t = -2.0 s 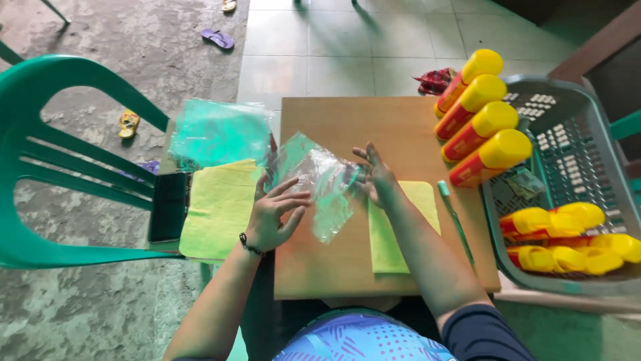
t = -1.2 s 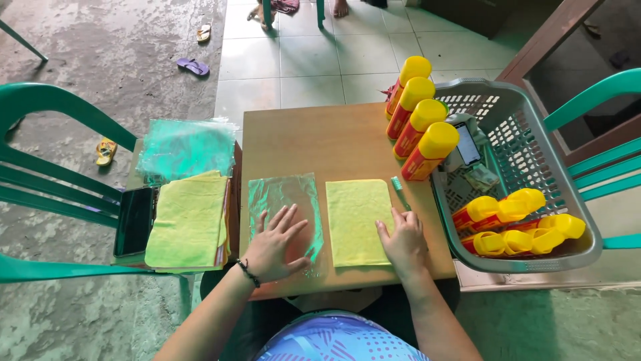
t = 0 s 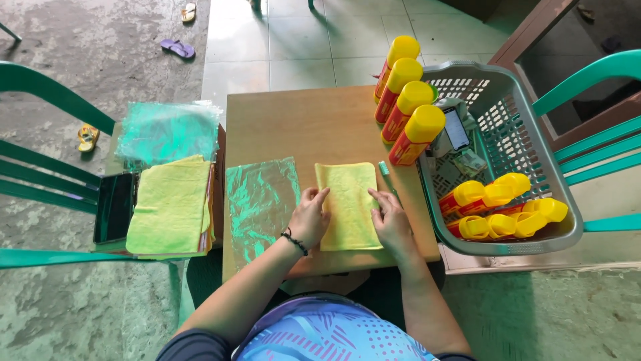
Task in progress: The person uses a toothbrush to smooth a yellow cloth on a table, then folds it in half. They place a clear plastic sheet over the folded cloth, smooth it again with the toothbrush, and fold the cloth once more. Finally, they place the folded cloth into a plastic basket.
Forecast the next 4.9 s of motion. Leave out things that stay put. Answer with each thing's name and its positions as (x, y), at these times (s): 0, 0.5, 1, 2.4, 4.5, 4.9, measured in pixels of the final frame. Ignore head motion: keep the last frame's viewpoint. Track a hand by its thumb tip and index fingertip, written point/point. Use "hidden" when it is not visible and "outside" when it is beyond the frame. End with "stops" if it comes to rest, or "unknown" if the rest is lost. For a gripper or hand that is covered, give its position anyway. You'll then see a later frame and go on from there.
clear plastic sheet: (262, 211) (262, 211) (262, 211) (309, 200) stops
yellow cloth: (348, 206) (307, 204) (264, 211) (310, 199) stops
green toothbrush: (394, 193) (394, 193) (394, 193) (392, 199) (332, 193) (362, 184)
left hand: (326, 214)/(328, 190) (281, 220)/(287, 182) (236, 225)/(239, 191) (290, 197)/(282, 175) unknown
right hand: (372, 213)/(367, 189) (338, 211)/(332, 180) (297, 214)/(289, 185) (393, 213)/(396, 204) (338, 210)/(334, 194) (364, 203)/(368, 186)

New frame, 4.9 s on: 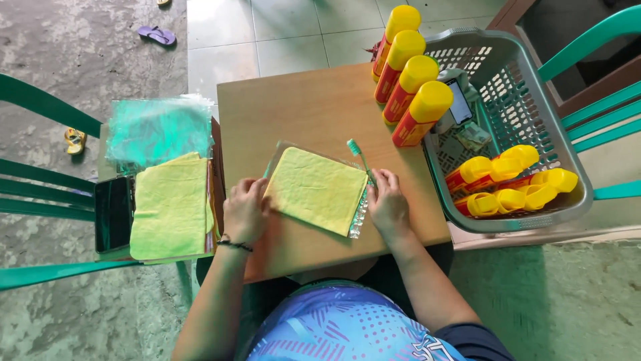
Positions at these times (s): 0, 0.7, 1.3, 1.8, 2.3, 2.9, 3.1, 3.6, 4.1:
green toothbrush: (367, 170) (367, 144) (324, 179) (326, 181) (326, 181) (326, 181) (323, 179) (316, 176) (375, 177)
left hand: (271, 197)/(267, 181) (276, 204)/(267, 193) (294, 187)/(290, 162) (368, 126)/(368, 90) (365, 136)/(366, 102) (302, 157)/(295, 128) (289, 175)/(287, 153) (298, 184)/(292, 160) (297, 186)/(291, 161)
right hand: (369, 189)/(373, 171) (366, 165)/(367, 155) (330, 195)/(321, 185) (281, 253)/(274, 242) (280, 242)/(278, 237) (309, 206)/(317, 202) (329, 190)/(333, 179) (328, 188)/(320, 173) (380, 193)/(372, 169)

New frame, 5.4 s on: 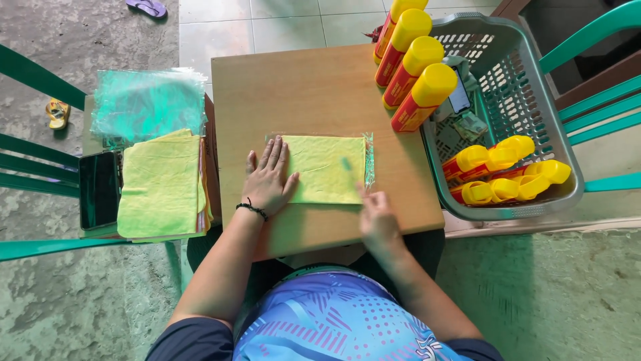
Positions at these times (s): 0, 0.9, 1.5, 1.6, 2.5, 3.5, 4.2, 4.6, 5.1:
green toothbrush: (359, 188) (403, 203) (394, 168) (402, 164) (406, 168) stops
left hand: (298, 174)/(286, 145) (299, 175)/(286, 145) (306, 186)/(290, 158) (301, 182)/(283, 157) (273, 149)/(276, 126) (305, 225)/(304, 212) (321, 220)/(317, 190) (317, 218)/(311, 188) (296, 203)/(302, 187)
right hand: (367, 212)/(357, 184) (402, 229)/(397, 199) (399, 192)/(392, 165) (406, 184)/(400, 159) (359, 199)/(359, 200) (349, 212)/(350, 209) (343, 177)/(344, 171) (322, 215)/(327, 182) (339, 198)/(330, 181)

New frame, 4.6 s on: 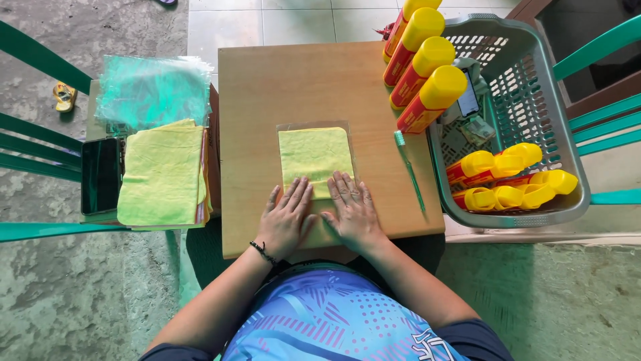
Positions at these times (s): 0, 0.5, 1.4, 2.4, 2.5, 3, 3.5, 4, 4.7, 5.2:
clear plastic sheet: (316, 160) (315, 157) (313, 150) (316, 168) (315, 178) (316, 169) (318, 166) (316, 172) (318, 162) (319, 160)
yellow cloth: (317, 163) (315, 160) (314, 153) (316, 169) (315, 181) (316, 172) (317, 168) (316, 172) (318, 162) (319, 160)
left hand: (316, 216)/(312, 186) (296, 200)/(303, 184) (322, 192)/(315, 161) (302, 197)/(306, 184) (305, 214)/(309, 200) (300, 181)/(296, 182) (304, 161)/(292, 161) (309, 173)/(300, 169) (313, 171)/(311, 147) (319, 181)/(306, 155)
right hand: (321, 213)/(328, 181) (340, 197)/(331, 179) (339, 165)/(341, 153) (341, 196)/(330, 179) (344, 205)/(335, 190) (334, 183)/(334, 170) (333, 172)/(337, 158) (328, 176)/(331, 165) (318, 178)/(320, 147) (335, 176)/(346, 148)

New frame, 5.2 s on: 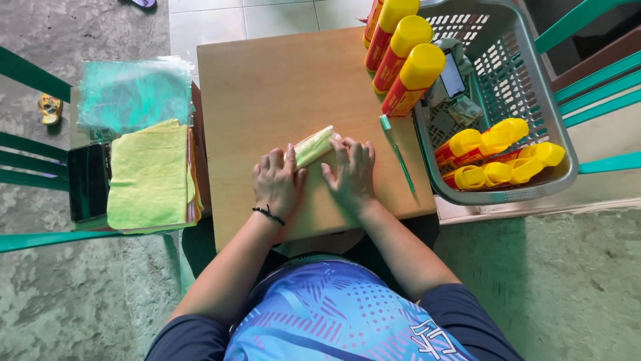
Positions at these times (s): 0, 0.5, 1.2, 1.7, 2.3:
clear plastic sheet: (307, 150) (330, 162) (321, 163) stops
yellow cloth: (307, 150) (330, 162) (321, 163) stops
yellow and red tube container: (465, 178) (465, 178) (465, 178) (460, 173) (477, 168)
left hand: (308, 170)/(292, 145) (337, 184)/(326, 153) (466, 177)/(480, 157) (451, 176)/(459, 160) (467, 177)/(478, 131)
right hand: (323, 165)/(331, 136) (337, 181)/(344, 151) (472, 172)/(497, 159) (466, 176)/(478, 168) (464, 181)/(509, 155)

